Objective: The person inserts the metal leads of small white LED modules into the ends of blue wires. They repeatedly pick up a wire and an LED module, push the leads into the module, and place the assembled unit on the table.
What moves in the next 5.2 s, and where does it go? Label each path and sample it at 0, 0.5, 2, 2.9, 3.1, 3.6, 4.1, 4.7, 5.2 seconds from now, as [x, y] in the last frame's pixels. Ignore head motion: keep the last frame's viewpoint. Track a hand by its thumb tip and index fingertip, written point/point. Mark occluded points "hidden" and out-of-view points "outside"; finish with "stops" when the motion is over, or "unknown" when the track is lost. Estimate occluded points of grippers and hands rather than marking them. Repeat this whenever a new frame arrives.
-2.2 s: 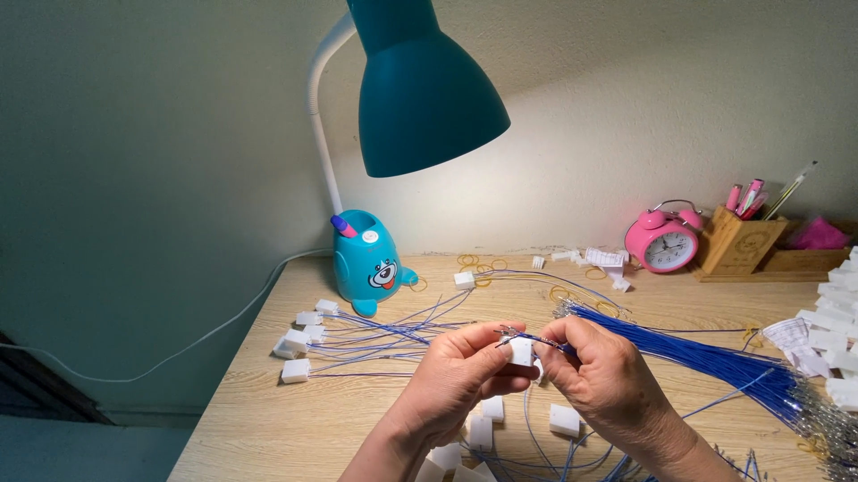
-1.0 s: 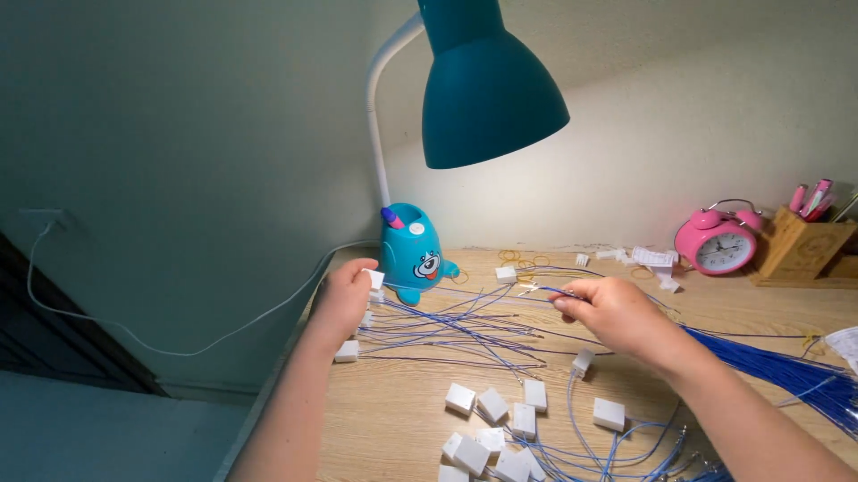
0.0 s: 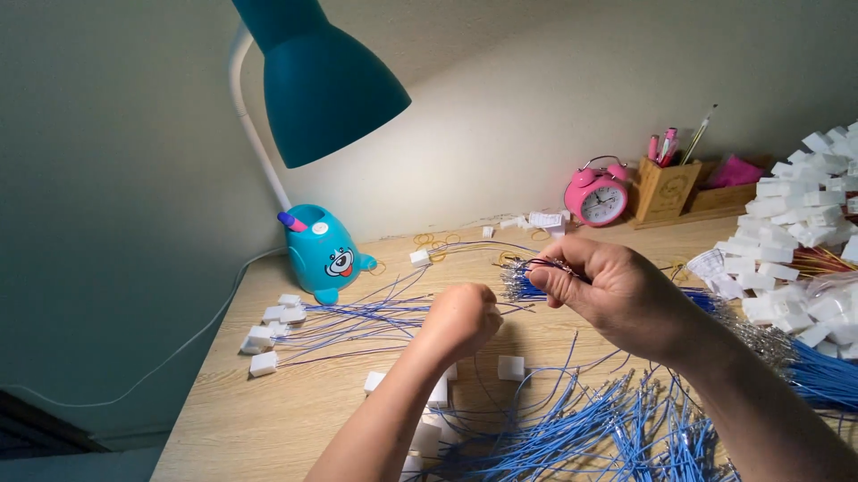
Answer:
small white module with blue leads: [500, 274] [543, 145] [425, 274] [449, 288] [442, 282] [452, 280] [451, 284] [454, 285] [456, 289]
small bunch of dark blue wires: [556, 265] [641, 181] [523, 234] [512, 262] [511, 258] [508, 262] [509, 265] [505, 270] [501, 276]
left hand: [494, 313]/[495, 305] [567, 165]/[574, 119] [446, 276]/[452, 259] [447, 285]/[462, 269] [441, 288]/[447, 263] [449, 283]/[453, 269] [454, 295]/[458, 265] [453, 294]/[458, 269] [449, 295]/[454, 273]
right hand: [535, 275]/[538, 291] [622, 197]/[611, 221] [505, 251]/[500, 255] [496, 276]/[499, 276] [500, 271]/[502, 270] [498, 273]/[497, 276] [501, 277]/[502, 278] [498, 281]/[501, 280] [496, 282]/[500, 283]

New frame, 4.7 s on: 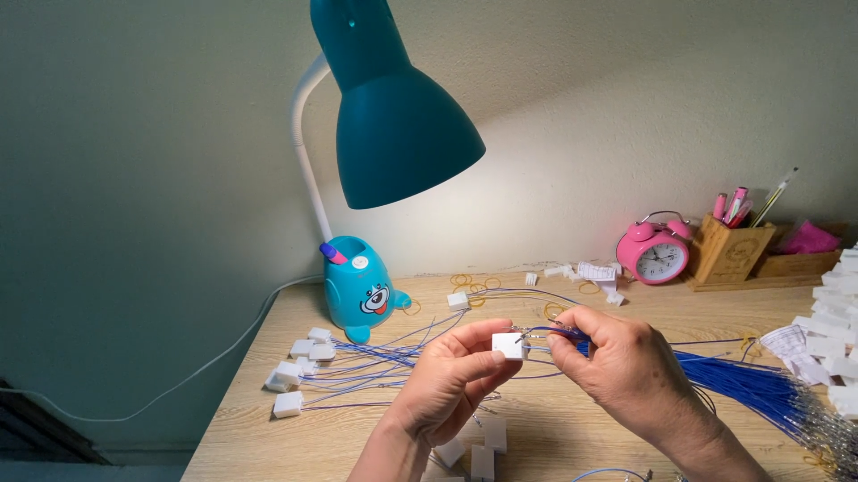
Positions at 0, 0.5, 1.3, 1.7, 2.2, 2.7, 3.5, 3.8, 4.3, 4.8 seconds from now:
small white module with blue leads: [507, 345] [508, 348] [516, 349] [511, 350] [509, 353] [512, 354] [378, 320] [312, 334] [313, 358] [313, 388]
small bunch of dark blue wires: [563, 332] [560, 340] [555, 342] [550, 339] [546, 341] [544, 340] [564, 338] [569, 307] [657, 254] [636, 268]
left hand: [507, 356]/[510, 326] [499, 354]/[505, 329] [508, 354]/[512, 329] [505, 351]/[512, 325] [503, 351]/[510, 327] [504, 356]/[516, 330] [371, 319]/[389, 298] [302, 333]/[318, 316] [404, 354]/[413, 332] outside/[458, 479]
right hand: [555, 344]/[557, 343] [554, 346]/[557, 347] [545, 351]/[551, 352] [541, 348]/[544, 351] [534, 348]/[539, 353] [533, 349]/[537, 351] [555, 346]/[554, 359] [575, 316]/[563, 318] [671, 263]/[669, 269] [650, 273]/[647, 283]

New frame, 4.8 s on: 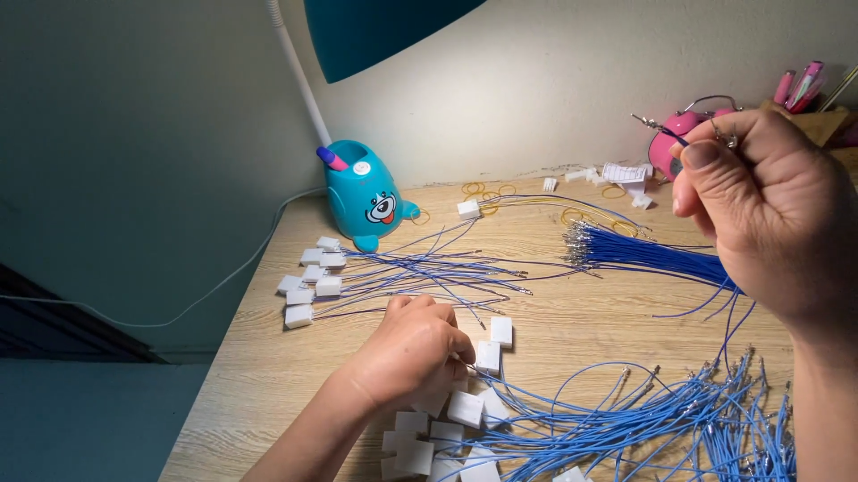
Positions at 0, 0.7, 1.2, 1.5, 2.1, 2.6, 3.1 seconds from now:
small white module with blue leads: [419, 343] [417, 344] [422, 292] [474, 195] [409, 174] [484, 251] [505, 259]
small bunch of dark blue wires: [677, 138] [672, 143] [659, 161] [629, 203] [693, 193] [660, 199] [563, 257]
left hand: [465, 377]/[468, 368] [418, 356]/[425, 329] [434, 313]/[438, 287] [484, 213]/[487, 176] [392, 177]/[404, 156] [485, 260]/[479, 249] [505, 252]/[509, 252]
right hand: [694, 143]/[688, 156] [688, 146]/[680, 161] [663, 174]/[659, 181] [606, 243]/[587, 214] [671, 214]/[656, 226] [661, 207]/[654, 220] [560, 263]/[574, 278]

